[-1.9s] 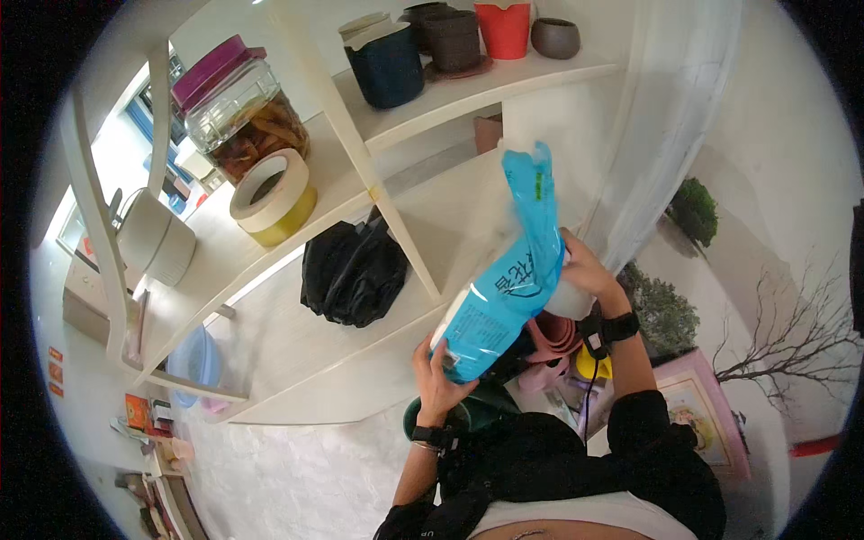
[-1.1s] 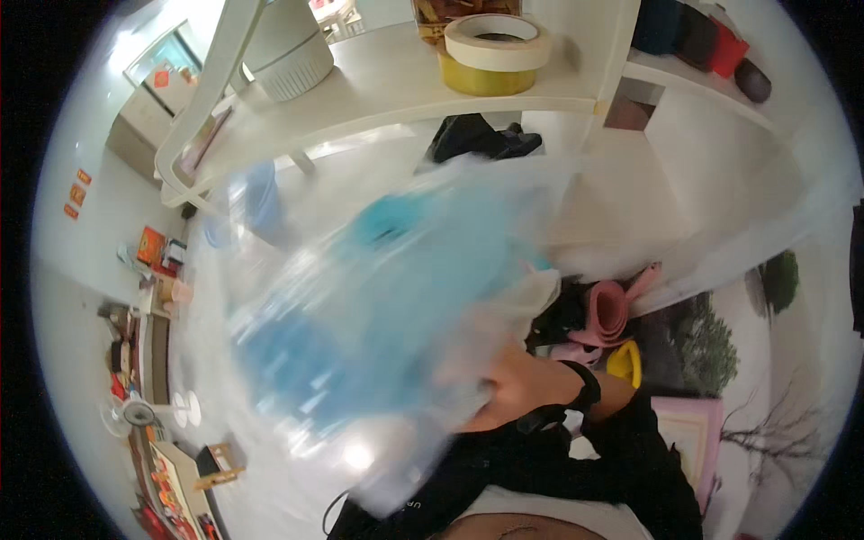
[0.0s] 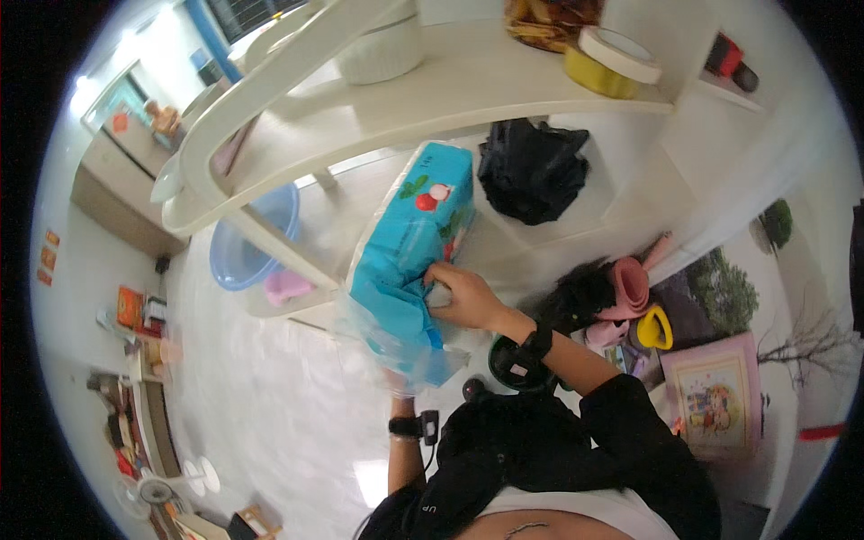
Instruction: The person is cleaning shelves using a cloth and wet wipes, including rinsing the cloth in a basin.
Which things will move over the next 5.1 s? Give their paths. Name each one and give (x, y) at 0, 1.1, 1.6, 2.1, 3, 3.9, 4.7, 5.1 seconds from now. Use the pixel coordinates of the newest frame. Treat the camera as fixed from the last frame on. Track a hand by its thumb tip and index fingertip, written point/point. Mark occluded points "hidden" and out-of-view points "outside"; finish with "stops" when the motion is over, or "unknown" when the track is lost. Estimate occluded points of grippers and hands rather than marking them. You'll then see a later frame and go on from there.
blue plastic pack of tissues: (413, 243) (401, 239) (418, 247) (425, 242) (467, 234) (544, 261) stops
white cleaning cloth: (437, 294) (646, 391) (658, 378) (658, 369) (606, 294) (489, 248) (441, 199) (425, 162)
left hand: (413, 349)/(397, 335) (350, 266)/(318, 248) (380, 270)/(346, 246) (396, 271)/(359, 242) (409, 281)/(377, 231) (433, 223)/(409, 181) (415, 235)/(410, 187) (401, 174)/(397, 147)
right hand: (428, 309)/(430, 283) (683, 387)/(688, 388) (685, 377)/(691, 379) (686, 381)/(682, 377) (607, 292)/(621, 281) (539, 304)/(555, 247) (580, 306)/(585, 284) (622, 314)/(623, 302)

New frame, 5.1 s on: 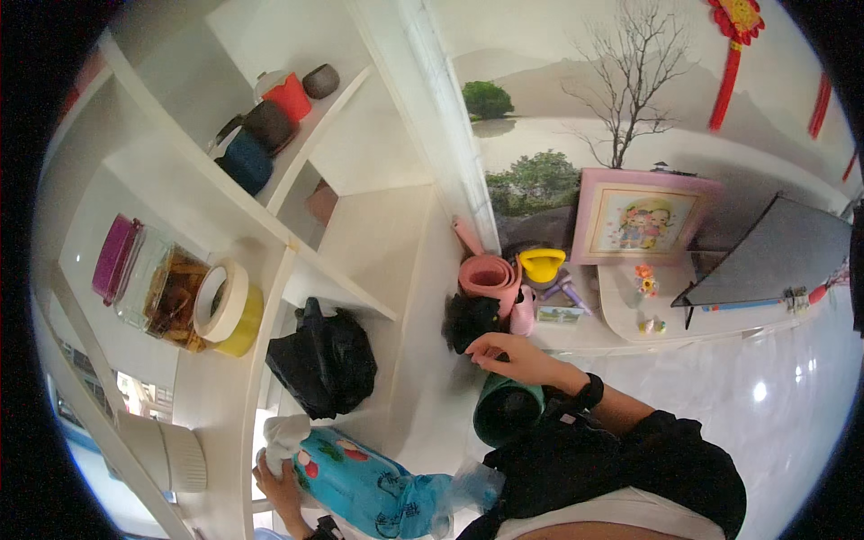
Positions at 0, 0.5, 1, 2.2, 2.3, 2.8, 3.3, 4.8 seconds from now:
white cleaning cloth: (283, 439) (275, 435) (323, 474) (531, 321) (550, 311) (511, 266) (370, 196) (377, 259)
left hand: (285, 464)/(263, 452) (278, 454)/(258, 441) (351, 508)/(320, 496) (439, 383)/(420, 349) (406, 418)/(389, 391) (359, 495)/(347, 484) (402, 519)/(385, 513) (361, 361)/(343, 365)
right hand: (481, 363)/(473, 352) (523, 339)/(517, 329) (509, 339)/(502, 331) (549, 317)/(542, 314) (567, 301)/(561, 300) (516, 242)/(522, 225) (378, 221)/(369, 205) (405, 294)/(397, 293)

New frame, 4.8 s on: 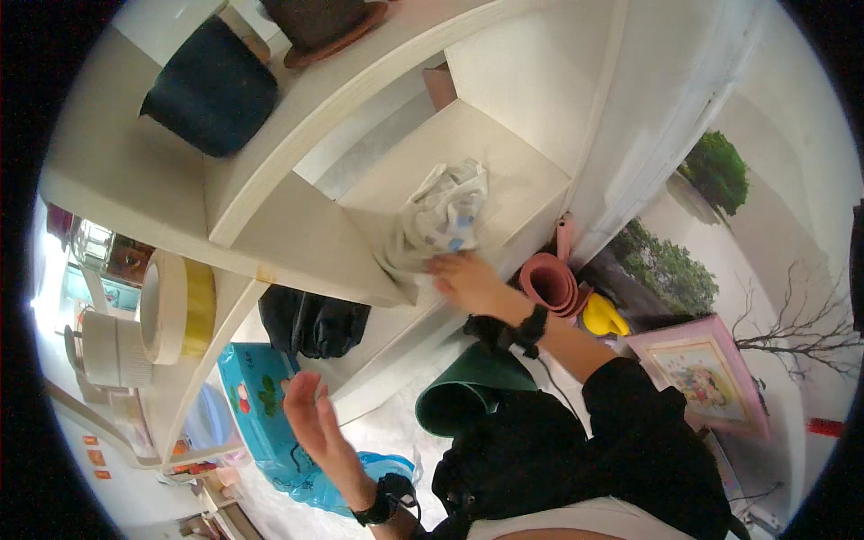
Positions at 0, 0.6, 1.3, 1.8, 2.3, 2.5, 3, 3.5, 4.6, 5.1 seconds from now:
white cleaning cloth: (439, 219) (508, 166) (543, 170) (477, 184) (415, 201) (392, 208) (397, 231) (494, 175) (516, 171) (490, 183)
left hand: (318, 400)/(302, 379) (337, 275)/(290, 268) (345, 292)/(323, 279) (347, 291)/(330, 288) (337, 273)/(306, 277) (324, 289)/(294, 293) (339, 261)/(295, 263) (351, 266)/(313, 272) (358, 267)/(321, 269) (367, 283)/(351, 274)
right hand: (440, 283)/(433, 272) (528, 191)/(529, 182) (487, 159)/(493, 159) (467, 156)/(471, 152) (366, 208)/(364, 202) (345, 241)/(346, 236) (428, 284)/(414, 274) (488, 211)/(490, 205) (486, 194)/(481, 176) (460, 152)/(461, 139)

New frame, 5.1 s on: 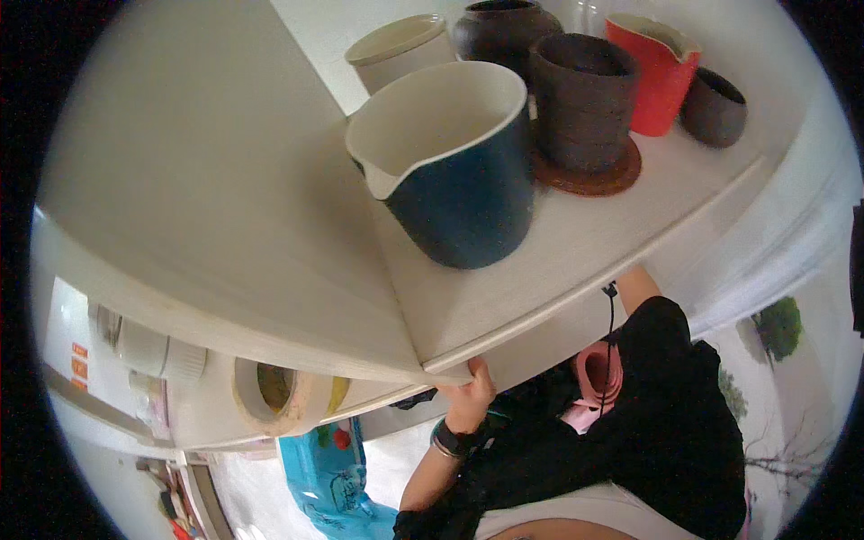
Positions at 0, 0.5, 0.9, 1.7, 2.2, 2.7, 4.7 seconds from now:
white cleaning cloth: (593, 272) (566, 279) (542, 284) (555, 286) (496, 319) (487, 334) (640, 265)
left hand: (478, 353)/(464, 341) (463, 356)/(451, 340) (466, 342)/(433, 332) (457, 367)/(392, 336) (458, 360)/(415, 322) (458, 351)/(411, 337) (473, 354)/(424, 320)
right hand: (567, 228)/(569, 214) (477, 264)/(468, 251) (483, 314)/(468, 301) (534, 337)/(536, 333) (472, 327)/(453, 300) (451, 258)/(447, 260) (664, 240)/(660, 222)

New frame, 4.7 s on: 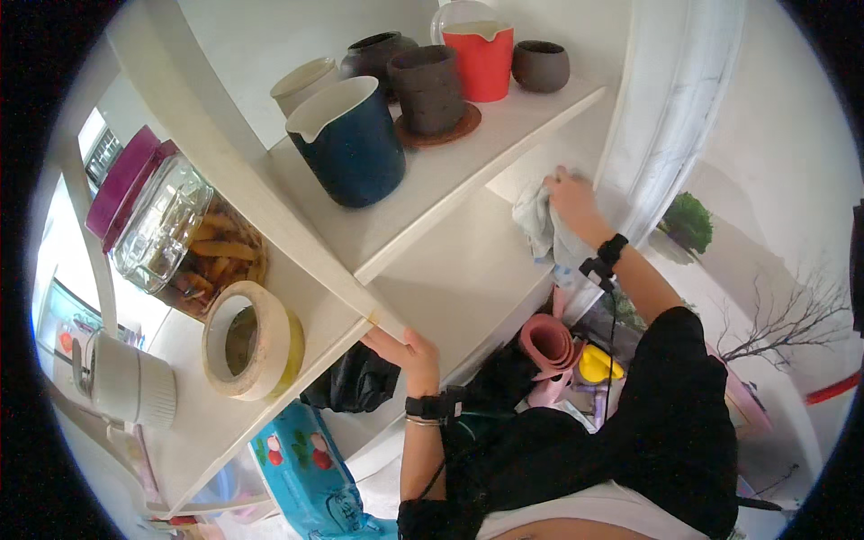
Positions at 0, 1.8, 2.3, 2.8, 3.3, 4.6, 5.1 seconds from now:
white cleaning cloth: (543, 225) (540, 194) (527, 237) (444, 328) (502, 262) (488, 280) (501, 293)
left hand: (409, 326)/(360, 312) (419, 326)/(371, 306) (421, 326)/(378, 310) (413, 391)/(385, 373) (379, 466)/(367, 458) (414, 331)/(378, 330) (413, 322)/(368, 327)
right hand: (557, 198)/(549, 184) (560, 183)/(541, 159) (529, 235)/(523, 219) (451, 319)/(437, 298) (514, 268)/(510, 255) (487, 241)/(483, 228) (510, 276)/(495, 256)

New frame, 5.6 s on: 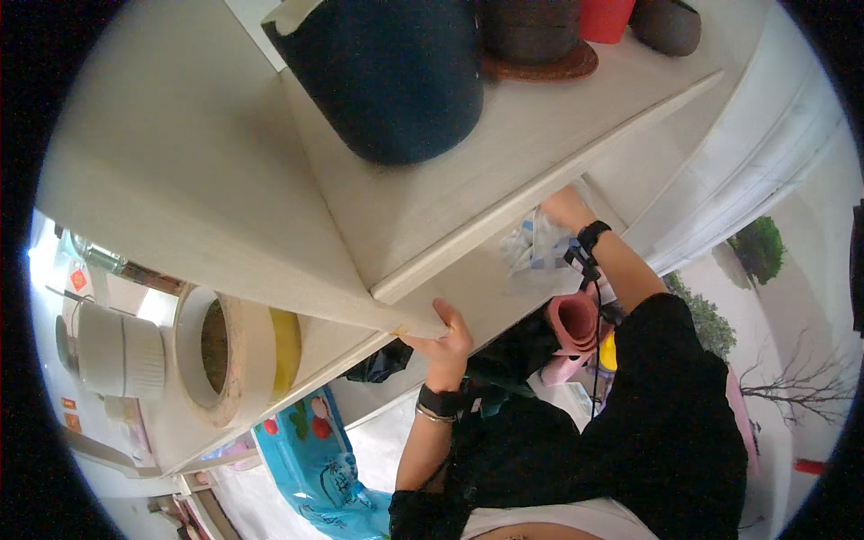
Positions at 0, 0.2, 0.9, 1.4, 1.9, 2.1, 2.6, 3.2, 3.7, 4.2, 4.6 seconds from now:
white cleaning cloth: (536, 247) (540, 252) (539, 261) (530, 259) (499, 230) (495, 244) (477, 265) (545, 327) hidden hidden hidden
left hand: (443, 305)/(408, 301) (446, 305)/(402, 299) (443, 304)/(400, 296) (440, 308)/(402, 299) (433, 300)/(375, 298) (430, 290)/(367, 296) (448, 323)/(385, 300) (313, 492)/(297, 485) outside outside (352, 515)/(314, 520)
right hand: (546, 197)/(535, 184) (559, 219)/(543, 205) (543, 238)/(528, 217) (512, 219)/(495, 204) (437, 255)/(417, 251) (476, 297)/(453, 290) (499, 304)/(489, 279) (570, 318)/(564, 299) (464, 190)/(457, 168) (444, 200)/(436, 187) (497, 273)/(485, 263)

